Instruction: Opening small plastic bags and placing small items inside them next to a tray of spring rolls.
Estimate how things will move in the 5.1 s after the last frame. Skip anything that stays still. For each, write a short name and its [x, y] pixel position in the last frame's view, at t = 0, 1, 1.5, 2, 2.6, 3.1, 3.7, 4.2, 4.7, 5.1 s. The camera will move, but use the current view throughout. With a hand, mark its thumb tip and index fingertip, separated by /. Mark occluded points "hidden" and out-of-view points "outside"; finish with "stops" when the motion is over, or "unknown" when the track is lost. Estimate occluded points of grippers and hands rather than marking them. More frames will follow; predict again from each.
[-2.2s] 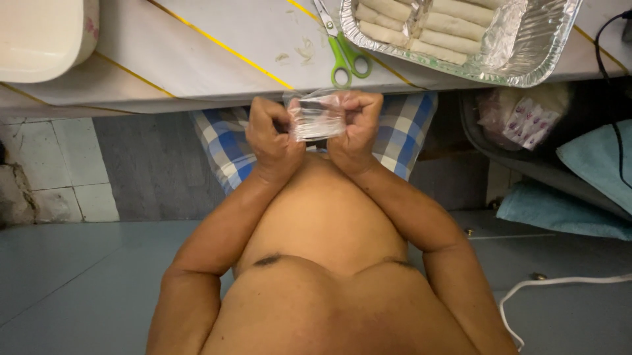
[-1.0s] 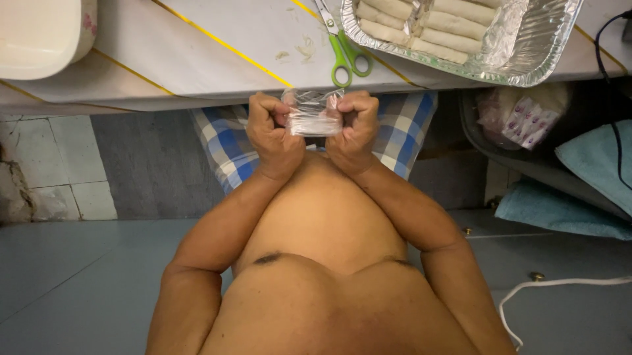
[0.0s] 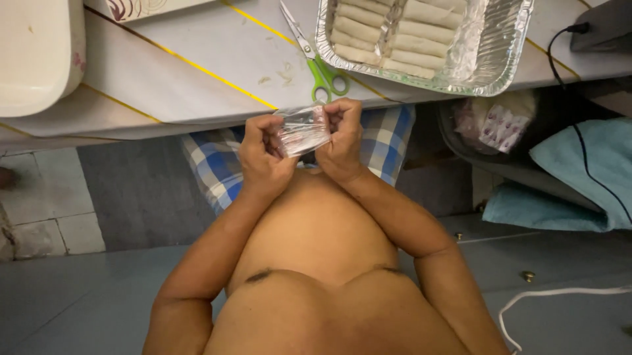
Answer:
small clear plastic bag: [302, 130] [259, 67] [255, 60] [252, 59] [250, 65] [254, 74] stops
left hand: [299, 137]/[279, 122] [244, 60]/[235, 66] [237, 54]/[224, 59] [236, 56]/[225, 59] [238, 68]/[225, 64] [234, 72]/[224, 79] [238, 68]/[228, 70] stops
right hand: [321, 109]/[329, 109] outside [379, 2]/outside outside outside outside outside outside outside outside

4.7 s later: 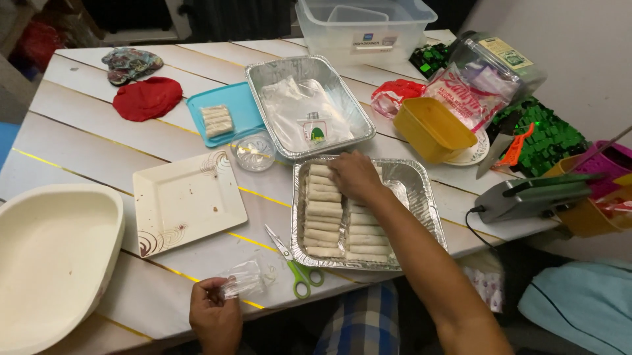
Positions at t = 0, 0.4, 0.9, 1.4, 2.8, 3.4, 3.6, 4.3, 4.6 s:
small clear plastic bag: [243, 279] [243, 281] [245, 279] [238, 276] [266, 281] [274, 283] stops
pale spring roll: [321, 171] [321, 171] [320, 172] [318, 177] [271, 281] [275, 278] [272, 276] stops
left hand: [233, 280]/[223, 283] [231, 281]/[224, 286] [233, 280]/[225, 283] [228, 280]/[219, 284] [256, 291]/[249, 292] [272, 297]/[263, 293] [272, 295]/[264, 291] [270, 298]/[268, 292] [276, 300]/[275, 291]
right hand: [329, 174]/[329, 175] [327, 175]/[330, 173] [328, 175]/[330, 173] [323, 184]/[325, 177] [282, 287]/[282, 271] [284, 285]/[291, 273] [281, 287]/[285, 275] [279, 297]/[280, 271] [278, 297]/[283, 269]

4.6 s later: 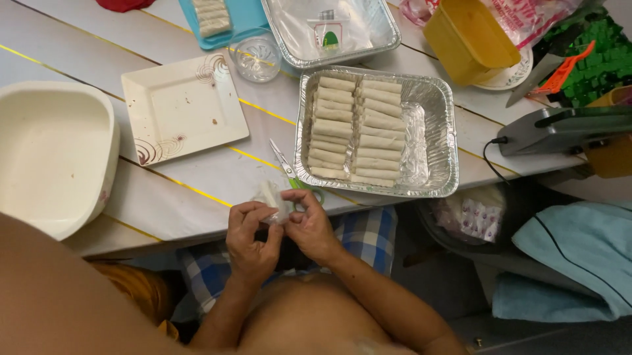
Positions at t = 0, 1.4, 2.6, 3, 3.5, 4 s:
small clear plastic bag: [272, 202] [263, 208] [282, 219] [283, 224] [280, 228] [278, 233]
pale spring roll: [270, 196] [270, 200] [268, 212] [267, 226] [268, 218] [269, 224]
left hand: [276, 220]/[275, 211] [248, 218]/[244, 217] [244, 231]/[242, 225] [261, 224]/[262, 214] [251, 216]/[250, 212] [239, 219]/[234, 212]
right hand: [279, 217]/[285, 190] [270, 217]/[277, 210] [274, 216]/[293, 211] [272, 215]/[286, 199] [275, 236]/[277, 208] [275, 239]/[283, 221]

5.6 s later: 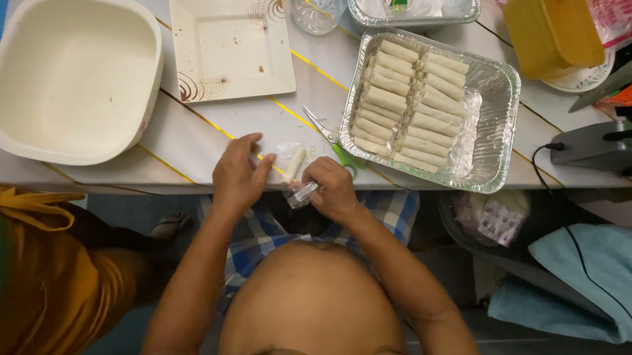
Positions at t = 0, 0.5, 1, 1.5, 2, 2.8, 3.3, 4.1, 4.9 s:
small clear plastic bag: [293, 174] [303, 175] [305, 178] [303, 178] [307, 189] [304, 188] [303, 189] [290, 172] [287, 175]
left hand: [271, 156]/[259, 137] [289, 152]/[286, 138] [291, 161]/[287, 158] [283, 156]/[279, 159] [294, 160]/[290, 160] [287, 162]/[283, 166] [281, 164]/[277, 167] [277, 181]/[247, 154] [278, 202]/[272, 199]
right hand: [293, 181]/[306, 183] [302, 181]/[315, 183] [302, 180]/[316, 179] [310, 174]/[326, 176] [291, 196]/[303, 165] [296, 182]/[301, 166] [294, 188]/[304, 167] [290, 185]/[307, 146] [289, 189]/[300, 185]

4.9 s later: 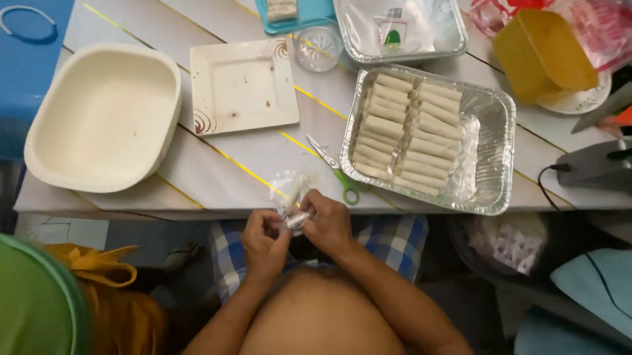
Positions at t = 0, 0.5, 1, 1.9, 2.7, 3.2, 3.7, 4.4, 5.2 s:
small clear plastic bag: [292, 199] [291, 201] [292, 198] [290, 197] [292, 198] [292, 196] [293, 196] [296, 199] [309, 206]
left hand: [284, 225]/[278, 222] [283, 227]/[277, 228] [261, 213]/[266, 210] [271, 210]/[260, 209] [283, 216]/[268, 211] [288, 219]/[269, 212] [274, 215]/[266, 212] [280, 215]/[272, 213] [293, 185]/[287, 184]
right hand: [294, 212]/[304, 208] [289, 210]/[303, 195] [294, 212]/[293, 191] [290, 206]/[294, 188] [291, 206]/[294, 184] [289, 207]/[294, 194] [287, 206]/[298, 196] [309, 206]/[312, 208] [333, 214]/[335, 219]

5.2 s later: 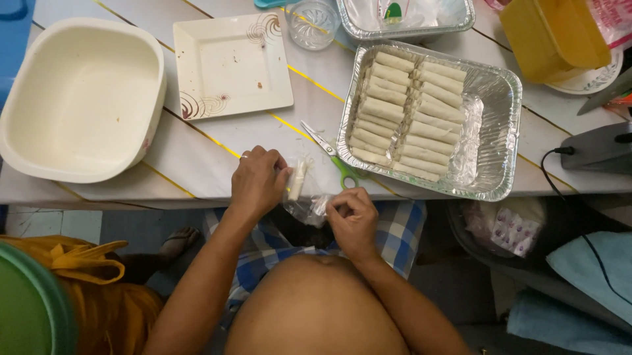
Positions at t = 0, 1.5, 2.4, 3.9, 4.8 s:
small clear plastic bag: [304, 193] [301, 188] [292, 192] [293, 202] [294, 205]
pale spring roll: [297, 180] [298, 180] [288, 183] [279, 191] [285, 192]
left hand: [287, 171]/[281, 171] [278, 175]/[276, 176] [261, 183]/[258, 185] [263, 186]/[260, 186] [293, 217]/[268, 179]
right hand: [328, 201]/[331, 206] [322, 197]/[325, 204] [302, 197]/[301, 202] [285, 213]/[290, 206] [293, 219]/[292, 217]

